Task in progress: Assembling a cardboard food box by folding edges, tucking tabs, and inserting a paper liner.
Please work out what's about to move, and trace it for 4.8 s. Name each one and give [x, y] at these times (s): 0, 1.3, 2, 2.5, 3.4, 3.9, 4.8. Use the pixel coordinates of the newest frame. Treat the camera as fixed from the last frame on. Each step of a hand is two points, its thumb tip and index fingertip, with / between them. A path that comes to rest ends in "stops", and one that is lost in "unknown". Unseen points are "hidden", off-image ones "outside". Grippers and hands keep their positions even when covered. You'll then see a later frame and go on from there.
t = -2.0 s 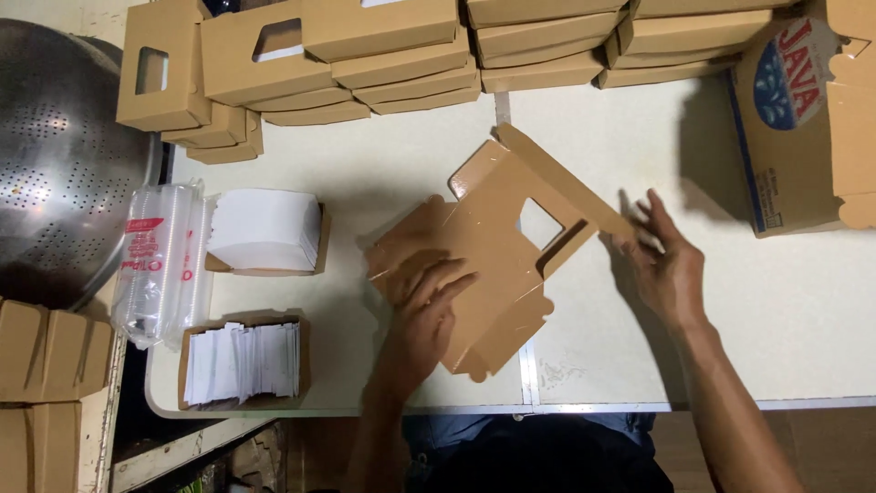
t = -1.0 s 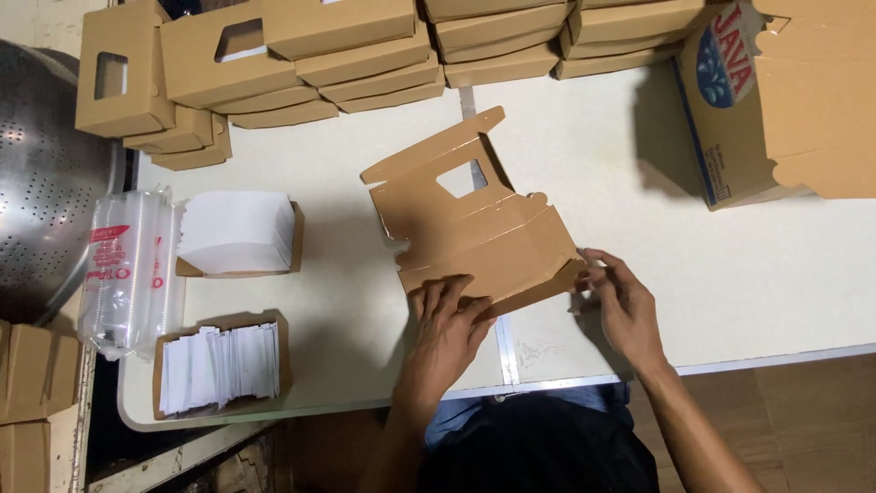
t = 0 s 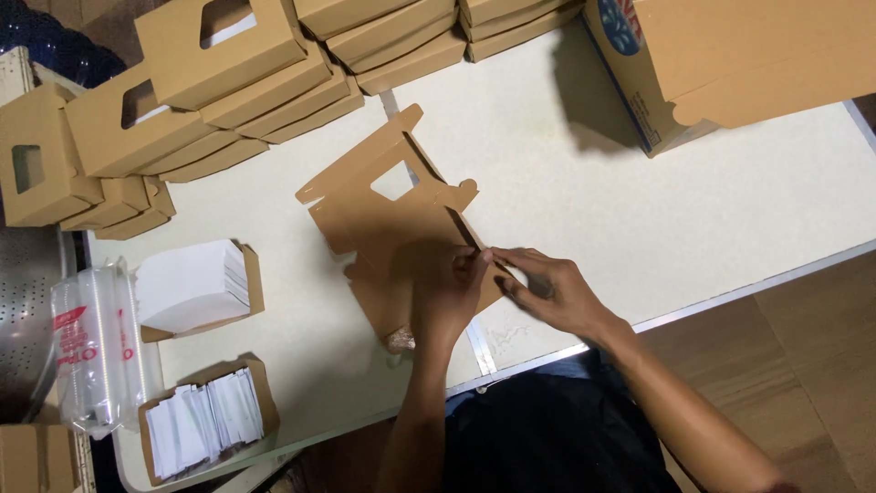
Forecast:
left hand: [487, 257]/[477, 268] [495, 270]/[492, 274] [489, 277]/[477, 275] [483, 279]/[471, 251] [492, 299]/[481, 261] [491, 294]/[488, 271] [490, 293]/[475, 259]
right hand: [503, 286]/[487, 250] [504, 268]/[512, 274] [494, 264]/[504, 274] [496, 276]/[497, 281] [500, 296]/[500, 298] [500, 287]/[499, 290] [500, 282]/[503, 285]

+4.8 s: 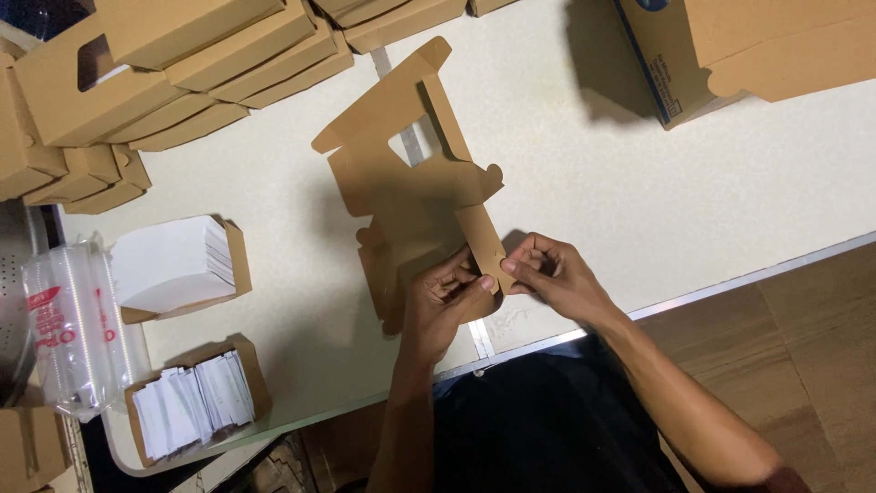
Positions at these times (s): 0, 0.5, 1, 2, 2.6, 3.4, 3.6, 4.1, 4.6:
left hand: [490, 280]/[475, 242] [491, 283]/[471, 246] [499, 282]/[479, 244] [489, 272]/[487, 248] [511, 269]/[505, 265] [439, 306]/[425, 264] [417, 304]/[412, 263] [472, 312]/[464, 282] [472, 278]/[468, 270]
right hand: [501, 267]/[505, 269] [498, 258]/[503, 265] [499, 259]/[507, 255] [505, 264]/[506, 257] [501, 276]/[501, 248] [550, 232]/[546, 217] [560, 243]/[549, 230] [469, 297]/[466, 279] [505, 263]/[500, 262]

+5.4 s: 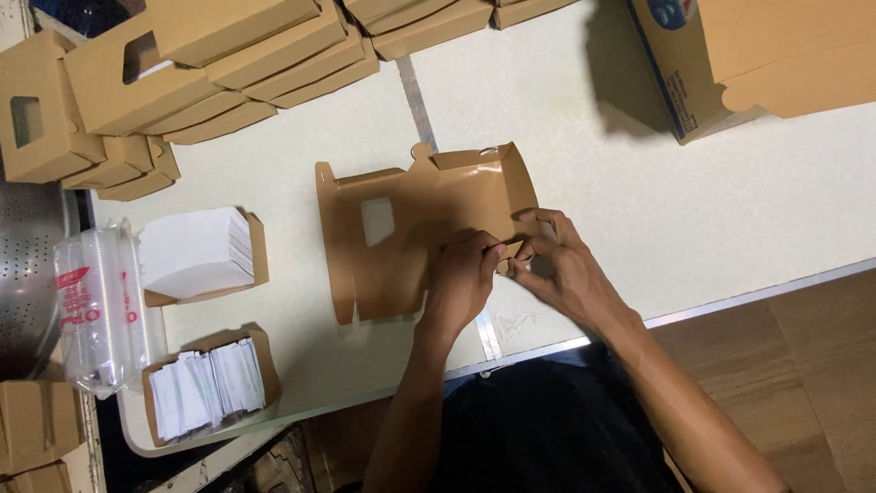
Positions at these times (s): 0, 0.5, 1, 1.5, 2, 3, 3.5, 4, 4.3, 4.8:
brown cardboard food box with window: [422, 230] [418, 233] [415, 241] [415, 243] [412, 246] [412, 255] [409, 255] [405, 260] [404, 261] [403, 268]
left hand: [501, 244]/[499, 259] [496, 239]/[493, 257] [498, 240]/[498, 252] [496, 237]/[496, 256] [497, 242]/[499, 248] [497, 250]/[506, 247] [491, 250]/[496, 250] [483, 249]/[491, 238] [482, 247]/[490, 236] [495, 262]/[507, 249]
right hand: [508, 269]/[520, 267] [512, 262]/[523, 265] [514, 252]/[521, 260] [518, 262]/[524, 239] [514, 259]/[521, 245] [514, 261]/[523, 208] [509, 262]/[519, 234] [498, 254]/[509, 230] [496, 254]/[507, 232] [503, 254]/[497, 239]

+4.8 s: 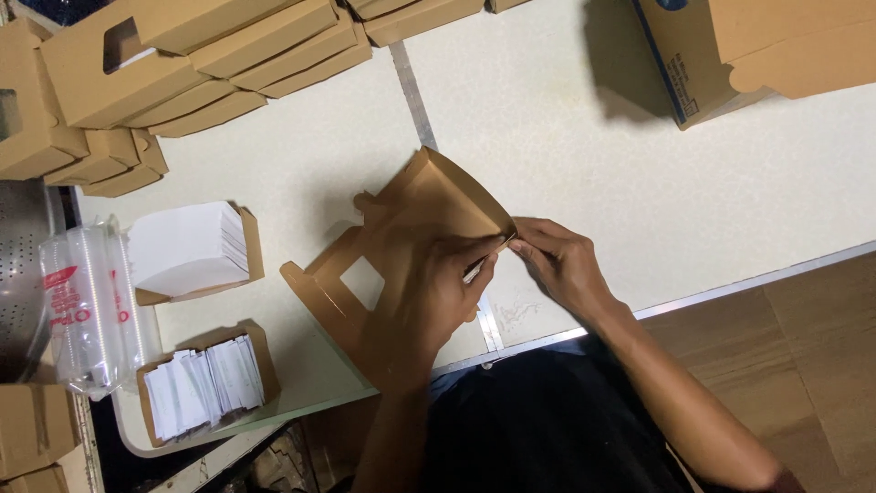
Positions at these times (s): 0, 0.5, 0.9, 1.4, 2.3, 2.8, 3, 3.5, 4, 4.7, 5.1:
brown cardboard food box with window: [404, 260] [402, 263] [398, 261] [409, 252] [417, 260] [420, 277] [411, 276] [413, 277] [407, 280] [410, 283] [414, 285]
left hand: [499, 252]/[510, 238] [503, 260]/[522, 248] [498, 269]/[515, 256] [419, 296]/[414, 261] [437, 304]/[426, 309] [480, 246]/[470, 255] [474, 262]/[460, 270] [480, 253]/[466, 239] [465, 245]/[461, 246] [469, 264]/[461, 256] [471, 268]/[463, 270]
right hand: [506, 244]/[500, 228] [518, 248]/[504, 246] [524, 265]/[509, 240] [529, 263]/[525, 246] [488, 285]/[474, 278] [491, 281]/[477, 274] [494, 266]/[484, 259] [483, 254]/[485, 244] [485, 263]/[481, 254] [482, 259]/[484, 253] [484, 260]/[488, 249]

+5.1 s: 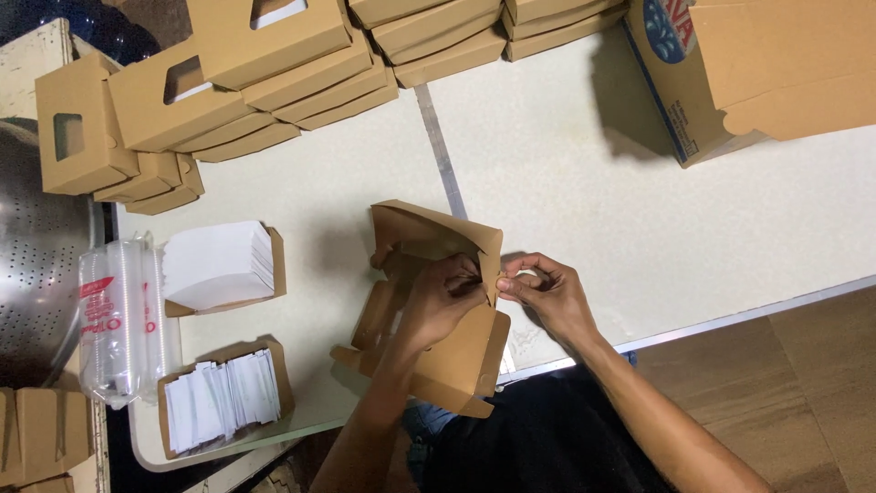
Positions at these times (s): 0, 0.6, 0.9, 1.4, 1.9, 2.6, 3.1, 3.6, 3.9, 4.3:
brown cardboard food box with window: [431, 304] [439, 305] [468, 312] [538, 312] [554, 314] [477, 255] [475, 249] [466, 257] [467, 257] [461, 250]
left hand: [486, 288]/[478, 290] [497, 283]/[495, 273] [486, 287]/[501, 262] [433, 325]/[456, 293] [464, 332]/[454, 327] [450, 311]/[470, 299] [472, 289]/[481, 294] [475, 286]/[484, 293] [474, 285]/[483, 294] [471, 281]/[474, 290]
right hand: [497, 282]/[501, 273] [502, 275]/[503, 261] [507, 284]/[508, 250] [550, 256]/[541, 247] [619, 141]/[582, 155] [512, 282]/[491, 270] [512, 272]/[513, 275] [498, 284]/[513, 283] [503, 288]/[515, 284] [496, 283]/[506, 280]

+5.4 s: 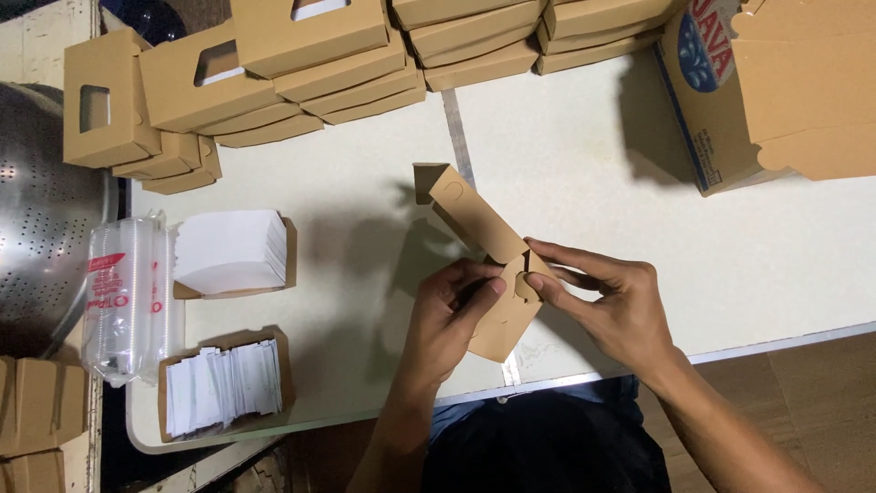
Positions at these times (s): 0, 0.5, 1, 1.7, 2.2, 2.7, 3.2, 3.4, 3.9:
brown cardboard food box with window: [489, 267] [482, 271] [472, 279] [474, 277] [478, 280] [484, 285] [503, 274] [501, 262] [500, 283]
left hand: [501, 282]/[504, 277] [501, 285]/[502, 280] [491, 292]/[493, 282] [496, 296]/[493, 272] [506, 294]/[504, 272] [515, 298]/[517, 278] [556, 316]/[546, 323] [578, 330]/[570, 329] [536, 253]/[519, 270]
right hand: [528, 284]/[530, 245] [517, 282]/[523, 251] [523, 304]/[524, 265] [534, 299]/[526, 294] [543, 300]/[535, 295] [550, 311]/[533, 302] [559, 298]/[570, 210] [563, 270]/[578, 212] [554, 276]/[545, 253]

